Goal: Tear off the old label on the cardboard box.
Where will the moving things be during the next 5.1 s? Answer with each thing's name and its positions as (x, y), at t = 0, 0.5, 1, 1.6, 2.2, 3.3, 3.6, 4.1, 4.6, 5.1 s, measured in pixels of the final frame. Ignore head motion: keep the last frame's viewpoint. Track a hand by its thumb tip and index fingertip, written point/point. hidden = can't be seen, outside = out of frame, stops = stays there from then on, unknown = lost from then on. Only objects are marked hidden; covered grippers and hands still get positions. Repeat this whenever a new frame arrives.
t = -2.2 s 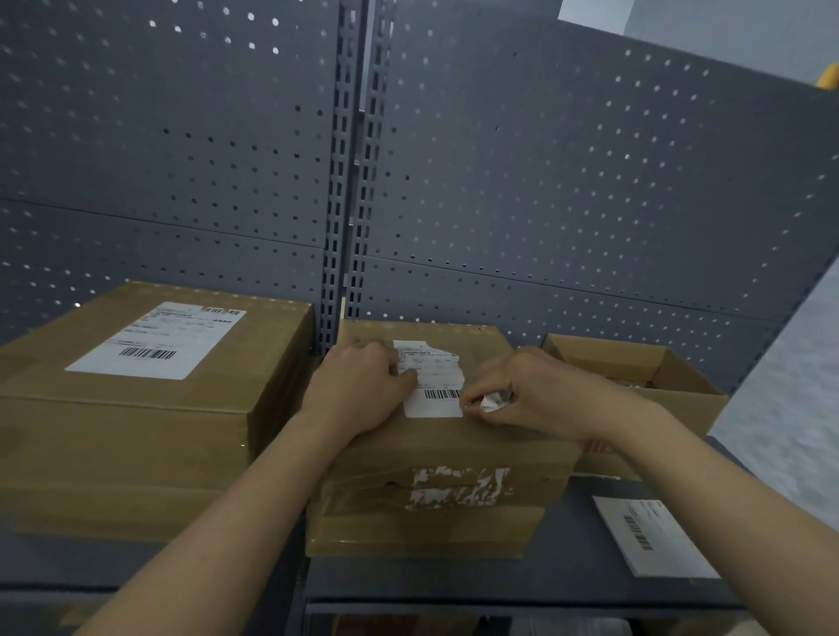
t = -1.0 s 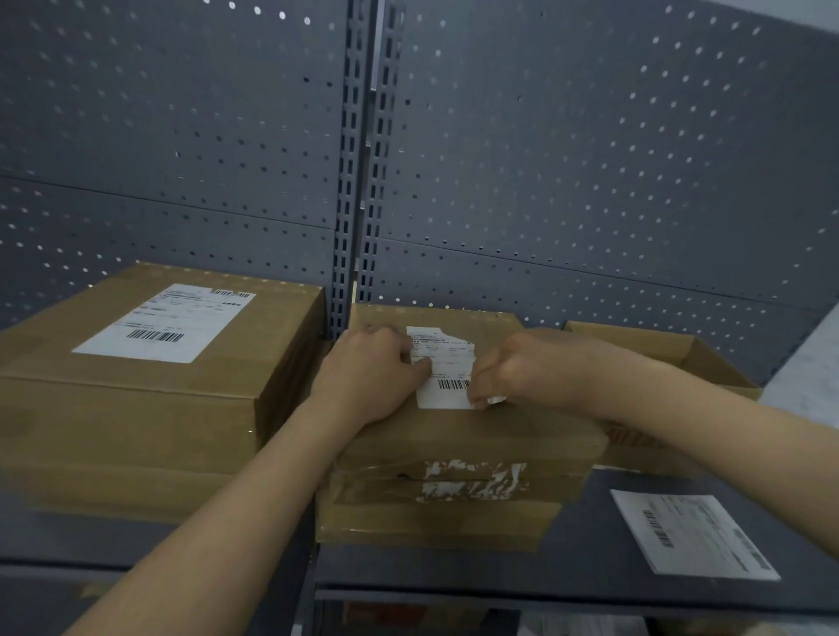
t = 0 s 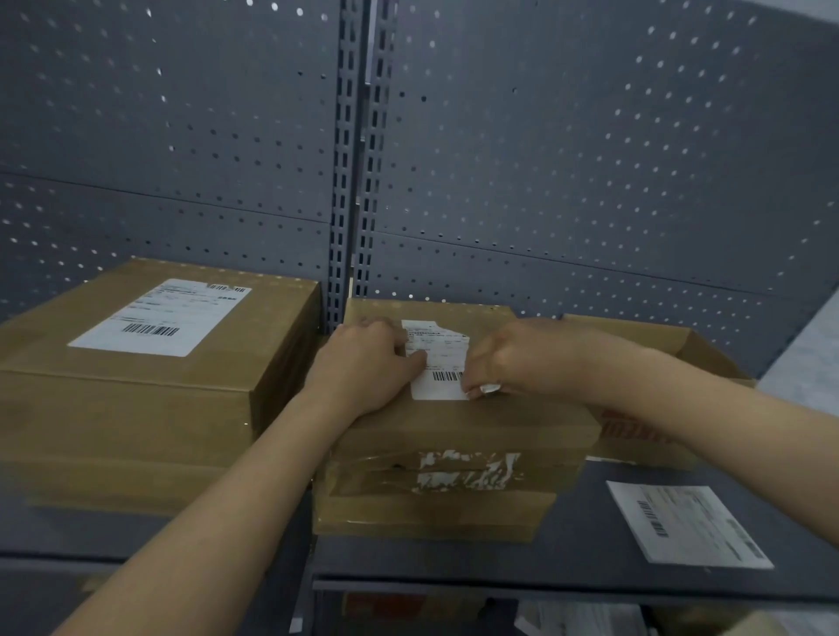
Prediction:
torn white shipping label: (439, 361) (439, 361) (439, 361) (426, 358) (433, 358) (425, 357) (425, 357) (431, 356) (427, 354) (420, 352)
left hand: (423, 348)/(404, 345) (424, 350)/(406, 343) (424, 349)/(407, 346) (423, 348)/(406, 343) (422, 347)/(406, 335) (424, 344)/(411, 333) (421, 347)/(409, 340) (420, 348)/(404, 350) (423, 347)/(411, 321) (390, 339)/(396, 319)
right hand: (481, 375)/(456, 387) (488, 378)/(462, 378) (487, 384)/(467, 396) (457, 367)/(446, 376) (462, 376)/(448, 382) (446, 359)/(438, 354) (443, 354)/(428, 343) (455, 361)/(449, 367) (444, 368)/(441, 366) (441, 367)/(436, 360)

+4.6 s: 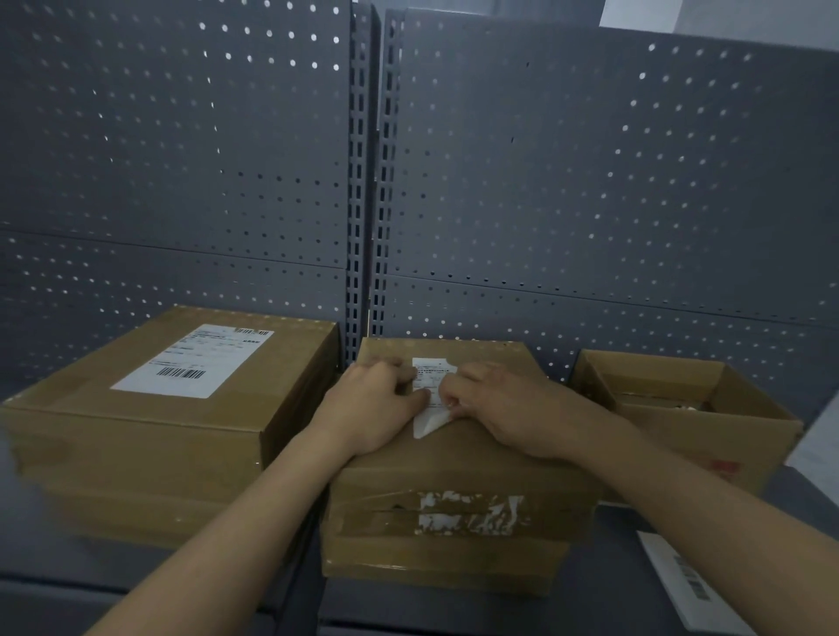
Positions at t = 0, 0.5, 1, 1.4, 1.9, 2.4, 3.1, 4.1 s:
torn white shipping label: (433, 393) (426, 391) (425, 390) (423, 389) (427, 379) (425, 378) (437, 349) (451, 337)
left hand: (429, 387)/(420, 360) (397, 379)/(405, 359) (398, 380)/(387, 353) (399, 379)/(384, 349) (400, 377)/(394, 363) (397, 379)/(386, 354) (398, 378)/(390, 354) (403, 376)/(401, 357)
right hand: (448, 408)/(446, 406) (445, 407)/(442, 400) (444, 401)/(446, 410) (434, 387)/(431, 390) (433, 357)/(437, 363) (429, 396)/(425, 365) (446, 329)/(451, 337) (468, 311)/(464, 321)

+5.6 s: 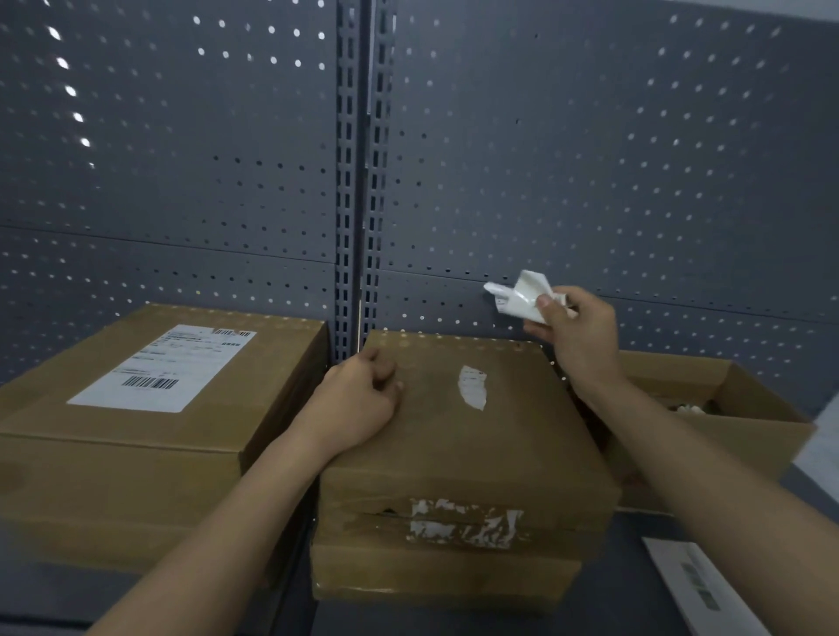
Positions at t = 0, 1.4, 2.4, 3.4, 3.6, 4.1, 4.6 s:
torn white shipping label: (527, 298) (647, 375) hidden hidden hidden hidden hidden
left hand: (402, 380)/(395, 355) (454, 391)/(437, 364) (437, 385)/(435, 365) (433, 387)/(424, 376) stops
right hand: (547, 296)/(538, 298) (657, 347)/(661, 341) (666, 369)/(656, 362) (475, 397)/(478, 402) (472, 397)/(472, 398) (481, 387)/(479, 396) (476, 396)/(480, 401)

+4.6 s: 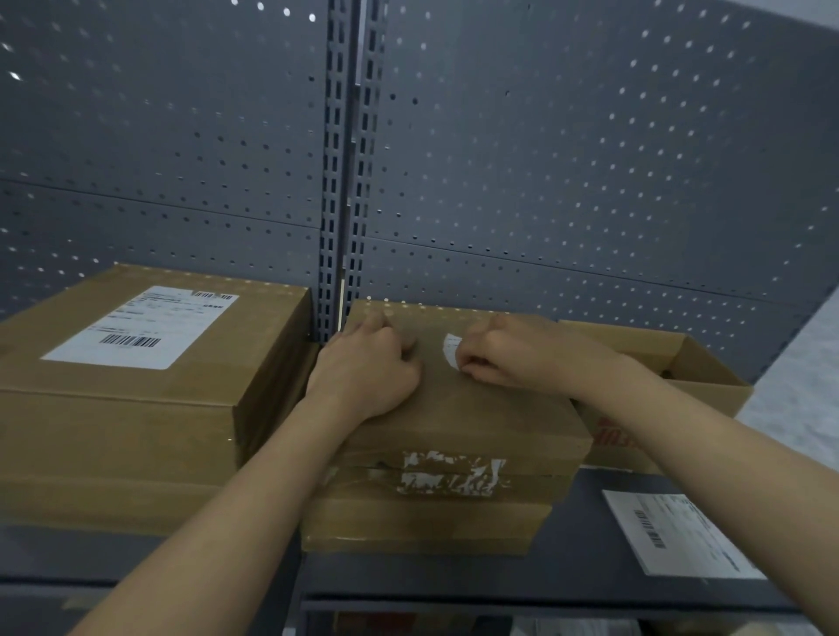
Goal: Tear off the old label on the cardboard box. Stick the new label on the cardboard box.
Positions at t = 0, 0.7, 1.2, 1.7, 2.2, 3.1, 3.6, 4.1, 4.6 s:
small white label scrap: (452, 350) (453, 351) (455, 348) (450, 345) (460, 340) (466, 324) (493, 291) (629, 332) (688, 370)
left hand: (419, 351)/(409, 342) (420, 352)/(413, 338) (419, 351)/(412, 336) (420, 352)/(414, 334) (417, 352)/(415, 333) (420, 348)/(417, 328) (421, 350)/(417, 328) (451, 335)/(449, 332) (710, 481)/(697, 478)
right hand: (461, 359)/(463, 365) (462, 363)/(452, 365) (464, 340)/(453, 344) (451, 346)/(446, 350) (481, 294)/(463, 306) (480, 305)/(472, 302) (505, 281)/(498, 274) (646, 325)/(634, 324) (699, 367)/(707, 379)

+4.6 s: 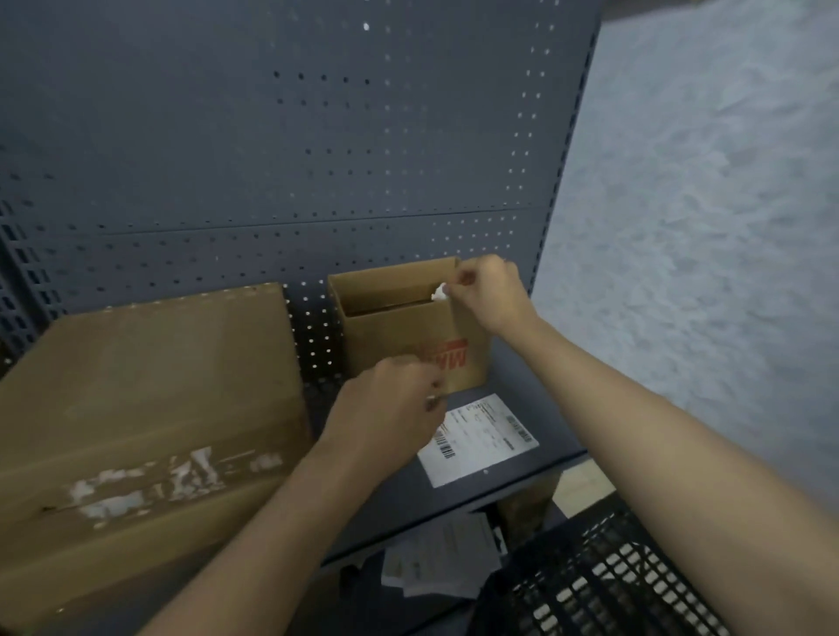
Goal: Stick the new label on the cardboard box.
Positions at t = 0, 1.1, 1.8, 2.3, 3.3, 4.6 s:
whole white barcode shipping label: (477, 439) (477, 439) (476, 436) (474, 423) (472, 404) (454, 475)
left hand: (439, 391)/(435, 392) (430, 437)/(427, 424) (426, 407)/(426, 409) (414, 415)/(416, 409) (436, 448)/(443, 412) (436, 400)/(444, 398)
right hand: (447, 287)/(457, 296) (453, 289)/(446, 293) (456, 285)/(458, 291) (466, 284)/(458, 284) (453, 378)/(456, 361) (443, 396)/(436, 386)

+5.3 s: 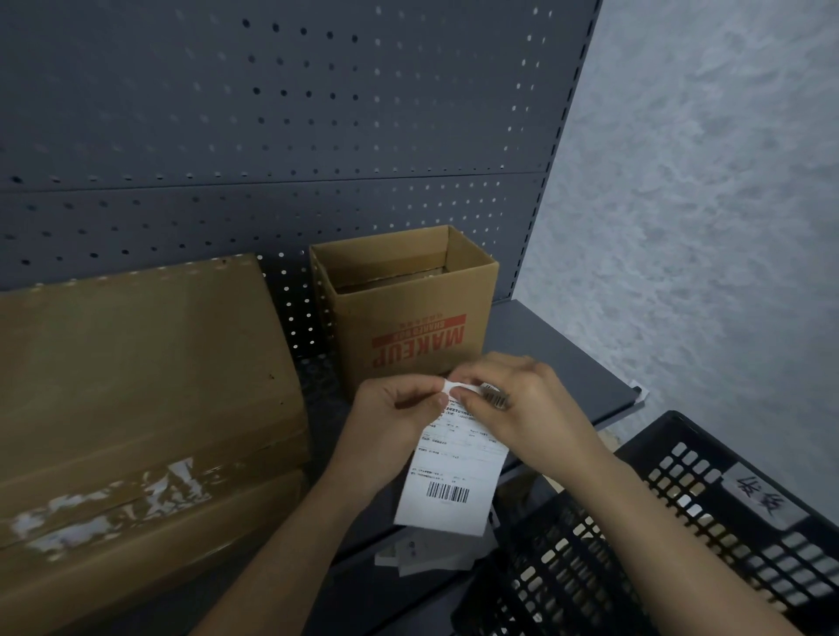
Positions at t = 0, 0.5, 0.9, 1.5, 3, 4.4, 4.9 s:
whole white barcode shipping label: (455, 459) (467, 456) (441, 453) (448, 463) (461, 463) (551, 352) (490, 331)
translucent label backing paper: hidden hidden hidden (450, 395) (444, 420) (436, 466) (450, 503)
left hand: (444, 396)/(458, 387) (448, 378)/(459, 387) (439, 372)/(451, 381) (428, 373)/(442, 382) (435, 369)/(442, 390) (412, 396)/(416, 412) (419, 445)/(415, 436)
right hand: (455, 389)/(448, 382) (462, 388)/(456, 387) (469, 401)/(466, 407) (497, 418)/(495, 425) (540, 414)/(537, 418) (630, 292)/(630, 291) (553, 284)/(560, 284)

